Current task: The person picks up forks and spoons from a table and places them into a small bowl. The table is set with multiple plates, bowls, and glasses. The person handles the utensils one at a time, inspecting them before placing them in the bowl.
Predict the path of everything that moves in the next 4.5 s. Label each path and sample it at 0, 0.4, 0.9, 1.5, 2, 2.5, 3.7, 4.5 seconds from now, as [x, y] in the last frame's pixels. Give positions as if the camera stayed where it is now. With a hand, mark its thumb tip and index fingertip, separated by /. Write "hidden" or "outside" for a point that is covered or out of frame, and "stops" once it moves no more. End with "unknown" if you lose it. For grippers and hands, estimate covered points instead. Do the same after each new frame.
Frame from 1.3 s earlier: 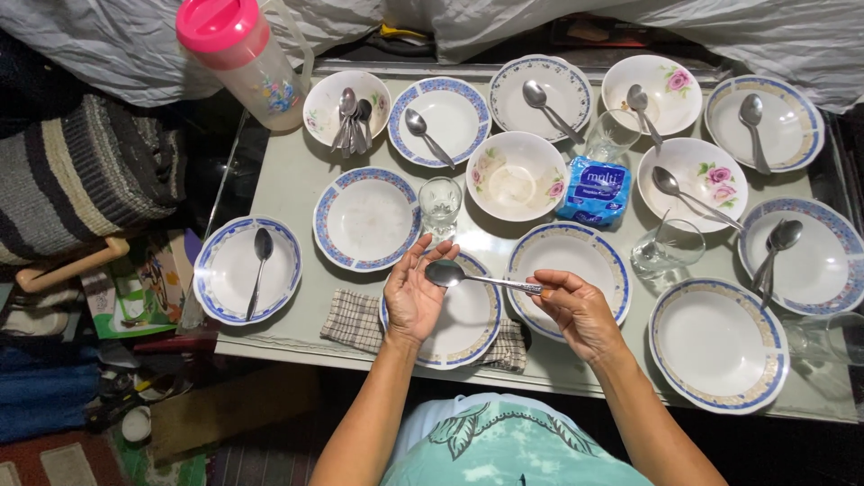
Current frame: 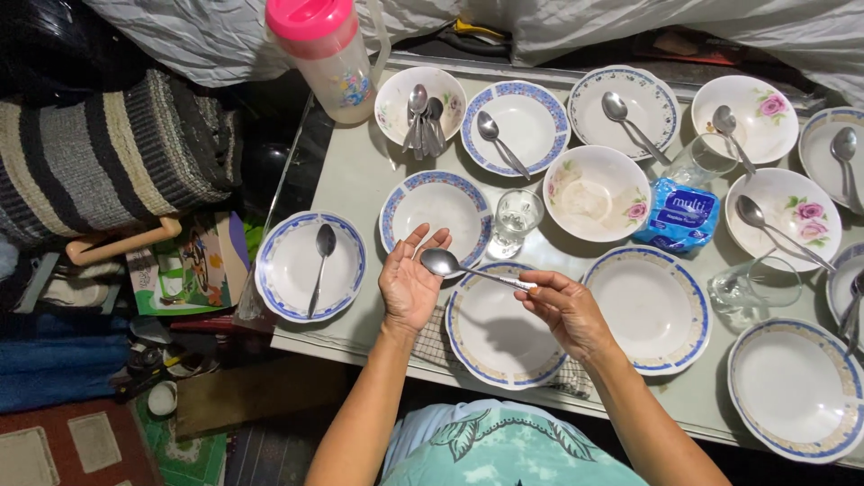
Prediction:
metal spoon with patterned handle: [477, 271] [463, 194] [438, 118] [436, 106] stops
metal spoon: [502, 146] [502, 146] [502, 146] [502, 146] [502, 146] [511, 136] [548, 227] [593, 267]
left hand: [397, 242]/[423, 225] [385, 168]/[410, 157] [385, 92]/[403, 94] [389, 77]/[406, 81] [390, 88]/[406, 86] [442, 120]/[454, 115] [459, 198]/[497, 189] [503, 244]/[527, 224]
right hand: [531, 290]/[524, 273] [525, 203]/[516, 187] [492, 135]/[488, 121] [478, 129]/[480, 111] [508, 152]/[508, 143] [521, 161]/[524, 167] [615, 251]/[604, 229] [663, 289]/[656, 264]

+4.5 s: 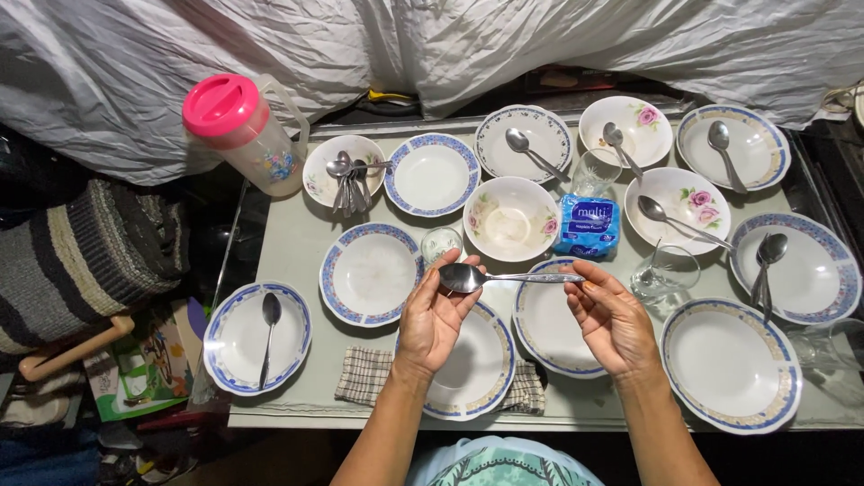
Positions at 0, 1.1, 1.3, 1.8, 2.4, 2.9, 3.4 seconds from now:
metal spoon: [508, 277] [509, 288] [501, 286] [506, 293] [479, 290] [460, 287] [435, 280]
left hand: [434, 270]/[455, 249] [444, 277]/[442, 241] [443, 281]/[435, 240] [439, 271]/[443, 249] [416, 263]/[428, 244] [400, 262]/[418, 244] [399, 269]/[408, 256]
right hand: [590, 287]/[581, 265] [585, 299]/[576, 286] [578, 298]/[572, 279] [573, 294]/[570, 275] [562, 301]/[556, 271] [551, 297]/[543, 272] [534, 290]/[528, 272]

